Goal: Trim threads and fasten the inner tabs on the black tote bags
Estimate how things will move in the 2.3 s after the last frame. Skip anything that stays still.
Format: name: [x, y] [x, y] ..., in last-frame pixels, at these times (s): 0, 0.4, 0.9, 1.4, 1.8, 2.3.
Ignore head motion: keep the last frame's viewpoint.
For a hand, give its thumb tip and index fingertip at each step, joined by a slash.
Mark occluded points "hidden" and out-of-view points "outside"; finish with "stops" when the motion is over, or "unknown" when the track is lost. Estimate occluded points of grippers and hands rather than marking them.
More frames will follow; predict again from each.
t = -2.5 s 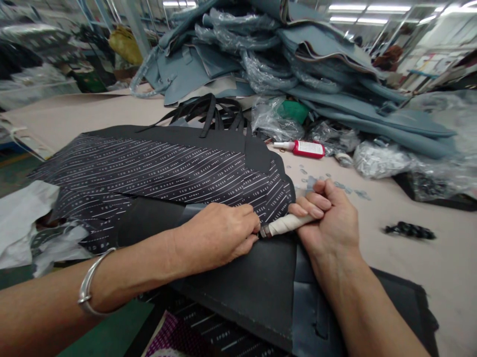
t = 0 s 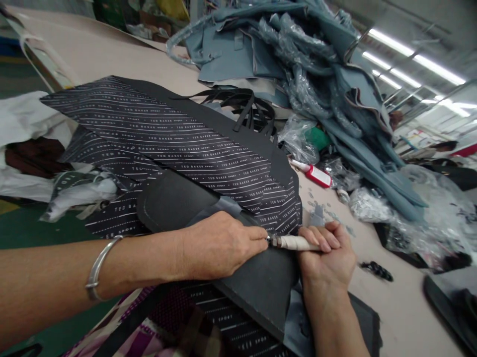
white tape-wrapped hand tool: [300, 243] [300, 243] [305, 246] [284, 223] [261, 199] [253, 207]
black tote panel with striped lining: [246, 276] [246, 275] [249, 276] [245, 278] [246, 280] [236, 282]
left hand: [250, 250]/[264, 248] [246, 248]/[263, 249] [247, 248]/[262, 250] [246, 249]/[253, 254] stops
right hand: [336, 220]/[337, 228] [355, 215]/[342, 225] [360, 219]/[349, 228] unknown

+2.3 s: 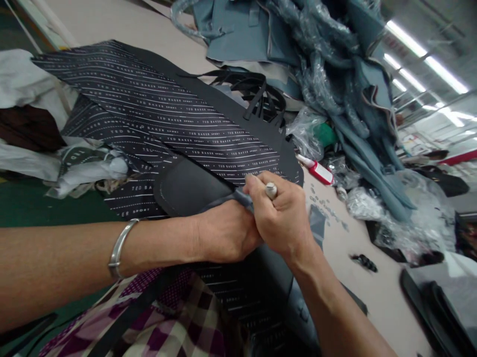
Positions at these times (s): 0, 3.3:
left hand: [254, 236]/[258, 240] [261, 282]/[288, 239]
right hand: [251, 179]/[249, 202] [383, 294]/[367, 278]

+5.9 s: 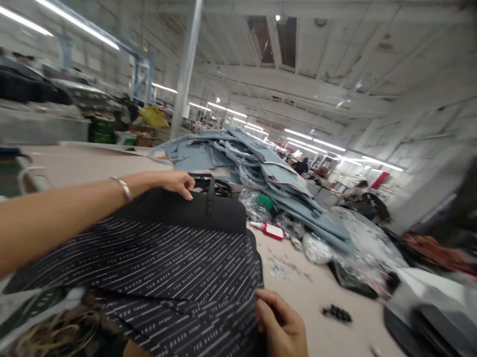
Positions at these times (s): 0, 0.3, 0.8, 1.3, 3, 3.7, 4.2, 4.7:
black tote panel with striped lining: [168, 256] [181, 312] outside outside outside outside [213, 350] outside
small dark snap fastener: hidden [312, 329] outside outside outside outside hidden hidden
left hand: [192, 200]/[186, 195] [234, 226]/[227, 218] [241, 314]/[237, 301] [223, 344]/[226, 339] [235, 332]/[233, 334] [235, 336]/[235, 344] [235, 282]/[240, 294] [206, 356]/[234, 337]

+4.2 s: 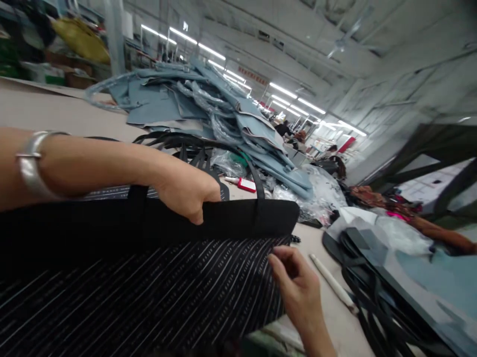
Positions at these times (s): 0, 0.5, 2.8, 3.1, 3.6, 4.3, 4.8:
white tape-wrapped hand tool: [332, 283] [332, 283] [332, 283] [332, 283] [332, 283] [332, 283] [330, 255]
black tote panel with striped lining: [153, 268] [172, 275] [172, 286] [178, 285] [178, 285] [156, 285] [171, 285]
left hand: [196, 220]/[202, 229] [176, 277]/[203, 262] [175, 264]/[186, 260] [180, 262]/[193, 254] [181, 263]/[195, 253] [176, 260]/[200, 248] [178, 262]/[199, 250]
right hand: [272, 258]/[273, 256] [277, 228]/[271, 227] [202, 238]/[207, 249] [202, 236]/[208, 249] [201, 238]/[206, 250] [248, 228]/[251, 226] [319, 246]/[322, 248]

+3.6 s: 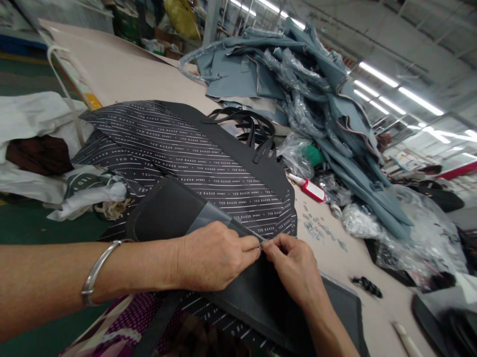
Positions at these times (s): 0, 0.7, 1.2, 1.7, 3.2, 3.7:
white tape-wrapped hand tool: [408, 342] [408, 342] [454, 353] [294, 253] [295, 263] [256, 213]
black tote panel with striped lining: [237, 288] [216, 276] [230, 283] [230, 286] [234, 287] [232, 283]
left hand: [243, 263]/[257, 256] [237, 256]/[262, 252] [240, 261]/[262, 255] [243, 263]/[258, 257] [243, 265]/[248, 262] [238, 262]/[236, 267]
right hand: [266, 242]/[268, 258] [330, 256]/[327, 251] [459, 343]/[456, 345] [339, 233]/[334, 263] [268, 228]/[275, 261] [228, 198]/[247, 219]

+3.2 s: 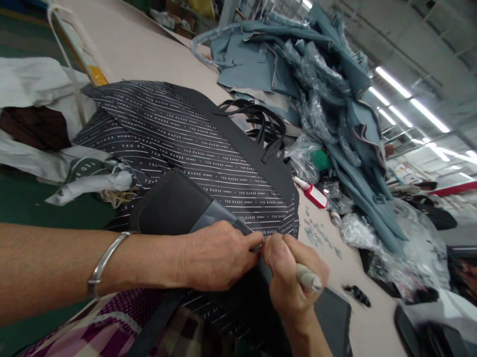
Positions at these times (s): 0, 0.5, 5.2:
white tape-wrapped hand tool: [297, 270] [251, 220] outside
black tote panel with striped lining: [205, 154] [205, 154] [260, 321]
left hand: [246, 267]/[250, 264] [239, 263]/[237, 267] [325, 232]/[311, 218]
right hand: [280, 237]/[283, 271] [240, 200]/[258, 225] outside/[353, 344]

